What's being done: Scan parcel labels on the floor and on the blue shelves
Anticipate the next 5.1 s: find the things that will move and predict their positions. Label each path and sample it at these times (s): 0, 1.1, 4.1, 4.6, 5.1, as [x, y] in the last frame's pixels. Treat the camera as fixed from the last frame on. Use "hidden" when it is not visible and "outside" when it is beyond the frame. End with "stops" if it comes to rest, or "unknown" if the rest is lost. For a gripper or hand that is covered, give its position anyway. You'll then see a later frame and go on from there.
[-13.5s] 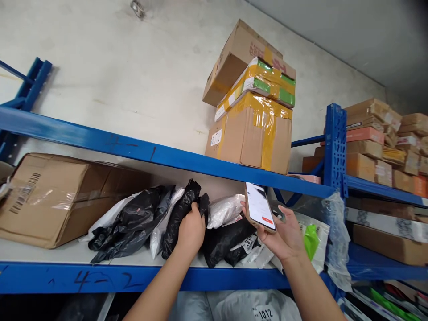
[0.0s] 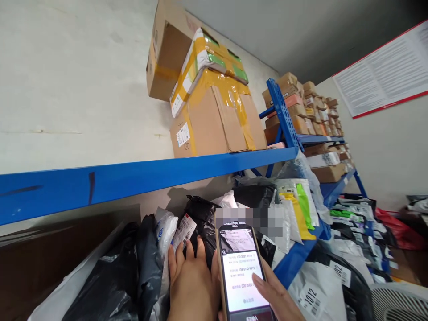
smartphone: [242, 273] hidden hidden [202, 288] [175, 306]
long black plastic parcel: [203, 223] hidden [219, 237] stops
white parcel with blue print: [167, 236] hidden hidden [194, 239] [194, 239]
dark gray plastic parcel: [150, 266] [150, 266] [150, 266] [137, 270] [120, 273]

